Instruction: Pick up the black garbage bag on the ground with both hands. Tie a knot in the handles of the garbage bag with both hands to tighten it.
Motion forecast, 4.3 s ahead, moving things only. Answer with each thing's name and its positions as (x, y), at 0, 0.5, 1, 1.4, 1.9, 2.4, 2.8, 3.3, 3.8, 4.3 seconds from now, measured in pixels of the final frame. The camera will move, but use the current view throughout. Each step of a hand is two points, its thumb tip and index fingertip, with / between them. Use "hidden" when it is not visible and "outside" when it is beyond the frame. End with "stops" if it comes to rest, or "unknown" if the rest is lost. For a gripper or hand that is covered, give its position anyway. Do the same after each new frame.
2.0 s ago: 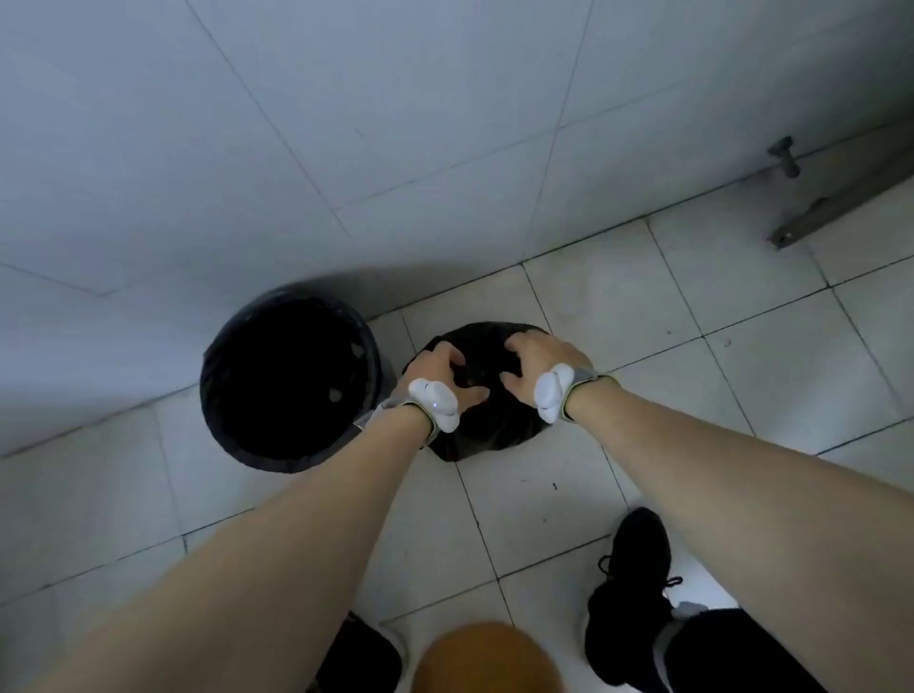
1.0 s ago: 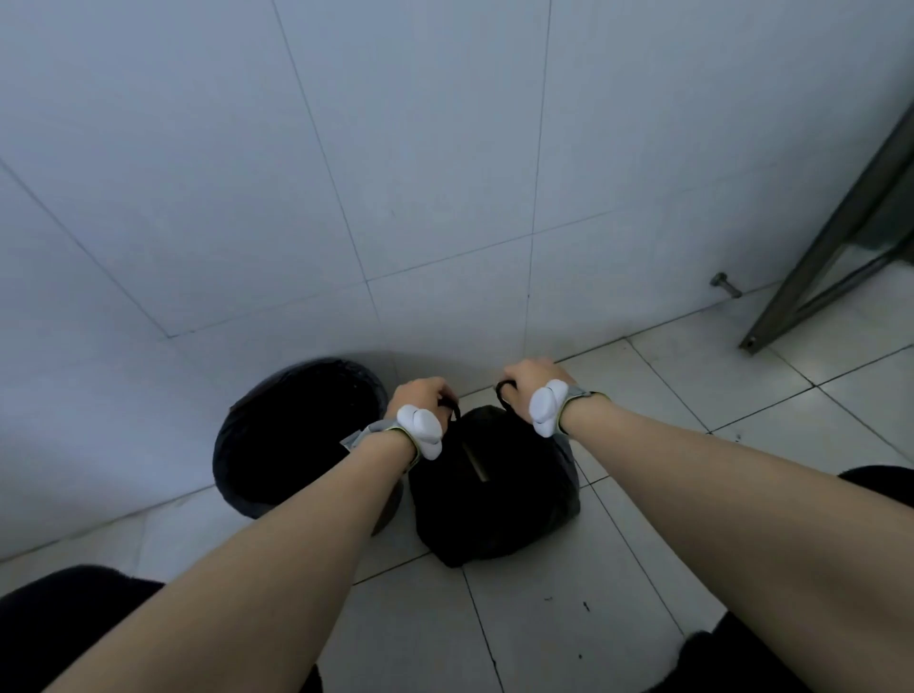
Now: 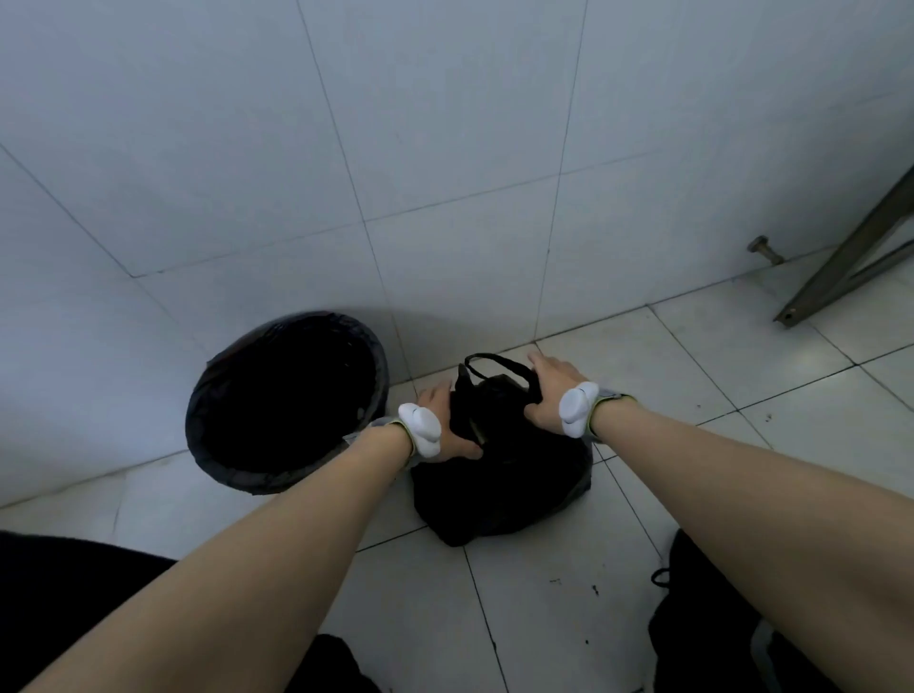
left hand: (484, 450)/(455, 391) (466, 358)/(479, 393) (478, 375)/(461, 383) (468, 382)/(480, 394) (479, 372)/(489, 385) (492, 399)/(501, 411) (474, 407)/(488, 397) (483, 407)/(488, 407) (467, 390)/(471, 394) (458, 368)/(464, 386)
right hand: (524, 410)/(535, 372) (511, 364)/(509, 381) (502, 359)/(511, 374) (479, 378)/(488, 395) (475, 400)/(477, 406) (510, 396)/(500, 390) (509, 380)/(498, 386) (499, 397)/(495, 404) (520, 368)/(517, 373) (495, 361)/(506, 381)

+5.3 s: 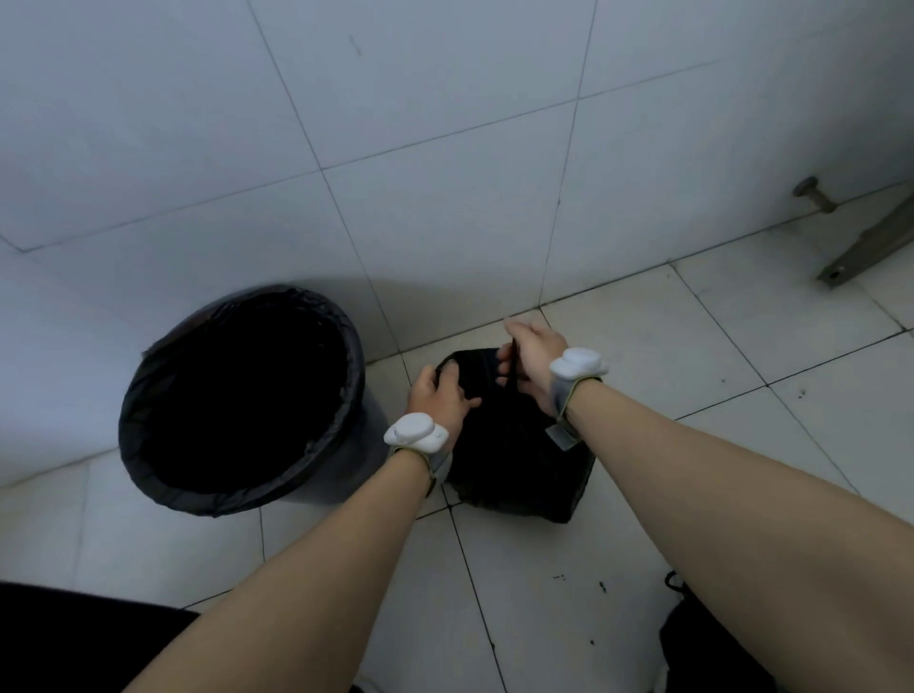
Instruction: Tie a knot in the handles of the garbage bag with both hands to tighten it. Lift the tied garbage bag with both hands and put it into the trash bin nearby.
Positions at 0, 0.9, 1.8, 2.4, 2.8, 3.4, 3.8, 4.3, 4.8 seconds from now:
black garbage bag with handles: (514, 440) (515, 460) (506, 450) (506, 448) (502, 435) (467, 362) (301, 303) (158, 329) (247, 362)
left hand: (450, 366)/(452, 383) (473, 394)/(468, 400) (461, 407)/(428, 403) (457, 412)/(436, 422) (464, 406)/(435, 408) (412, 321)/(364, 328) (199, 229)/(163, 251) (55, 266)/(10, 262) (180, 347)/(154, 331)
right hand: (504, 326)/(503, 342) (498, 374)/(514, 390) (489, 444)/(548, 395) (503, 430)/(544, 402) (511, 412)/(533, 414) (475, 319)/(510, 322) (300, 228)/(355, 228) (170, 292)/(245, 262) (273, 354)/(297, 354)

